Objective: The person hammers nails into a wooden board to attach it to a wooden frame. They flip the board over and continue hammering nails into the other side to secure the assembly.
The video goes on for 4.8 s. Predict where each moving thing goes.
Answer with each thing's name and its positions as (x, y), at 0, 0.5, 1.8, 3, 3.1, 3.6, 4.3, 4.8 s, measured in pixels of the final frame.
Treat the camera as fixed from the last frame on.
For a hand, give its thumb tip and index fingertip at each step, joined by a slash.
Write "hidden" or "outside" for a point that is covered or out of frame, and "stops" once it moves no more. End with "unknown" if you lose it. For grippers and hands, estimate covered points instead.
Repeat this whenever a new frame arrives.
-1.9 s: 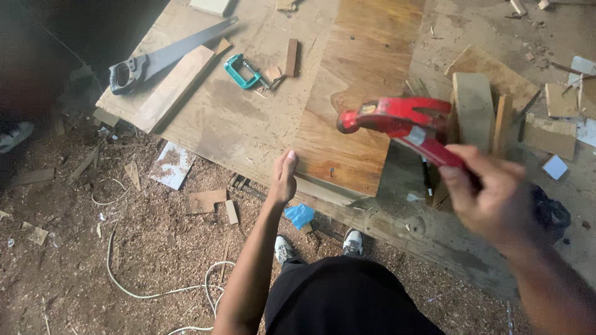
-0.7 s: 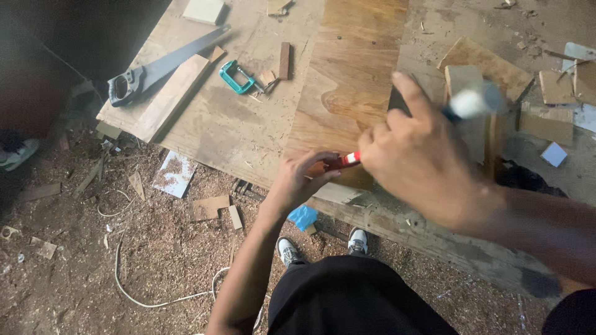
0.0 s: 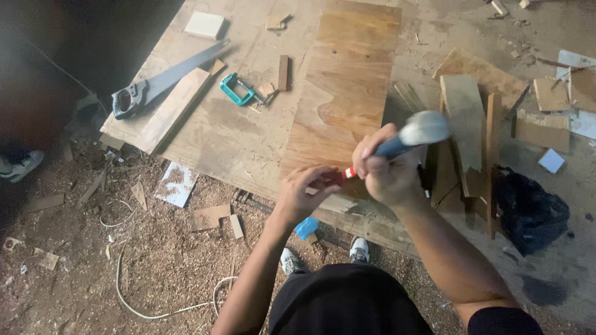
red claw hammer with blue and white grip: (380, 154) (355, 147) (351, 156) (379, 118) (388, 115) (420, 169) (409, 176) (413, 178)
left hand: (337, 189)/(333, 169) (340, 193)/(319, 151) (351, 196)/(326, 162) (348, 195)/(322, 158) stops
right hand: (374, 163)/(367, 155) (337, 152)/(340, 153) (331, 162)/(337, 162) (357, 117)/(370, 130) (371, 105)/(382, 118) (401, 172)/(406, 177) (389, 181)/(388, 177) (390, 192)/(392, 183)

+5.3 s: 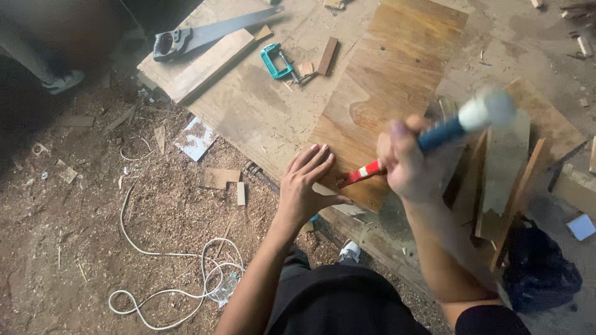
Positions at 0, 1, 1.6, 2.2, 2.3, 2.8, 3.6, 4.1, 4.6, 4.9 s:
red claw hammer with blue and white grip: (414, 147) (506, 216) (503, 251) outside outside outside (518, 318) outside outside outside
left hand: (346, 201)/(332, 156) (363, 137)/(356, 105) (382, 125)/(382, 125) (484, 244)/(498, 244) (498, 269)/(518, 272) (500, 295)/(521, 297) (505, 324)/(506, 312) outside/(499, 324) outside outside
right hand: (397, 129)/(408, 152) (487, 192)/(484, 211) (495, 224)/(486, 244) (543, 311)/(525, 328) (559, 334)/outside outside (519, 311)/(515, 322) outside outside outside

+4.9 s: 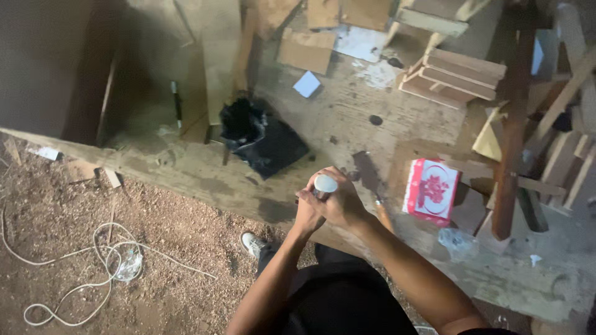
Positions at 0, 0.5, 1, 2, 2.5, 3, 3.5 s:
red claw hammer with blue and white grip: (320, 190) (353, 197) (353, 191) (231, 180) (117, 159) (41, 142) (49, 172)
wide chisel with wooden handle: (375, 193) (375, 193) (375, 193) (251, 182) (75, 158) outside (5, 131)
left hand: (334, 192)/(329, 178) (362, 202)/(363, 198) (366, 194)/(363, 201) (248, 171)/(246, 184) (132, 147)/(132, 164) (52, 131)/(57, 143) (67, 165)/(66, 135)
right hand: (299, 196)/(310, 190) (342, 213)/(352, 185) (366, 189)/(368, 176) (275, 172)/(283, 160) (175, 147)/(167, 143) (112, 136)/(109, 121) (110, 138)/(122, 123)

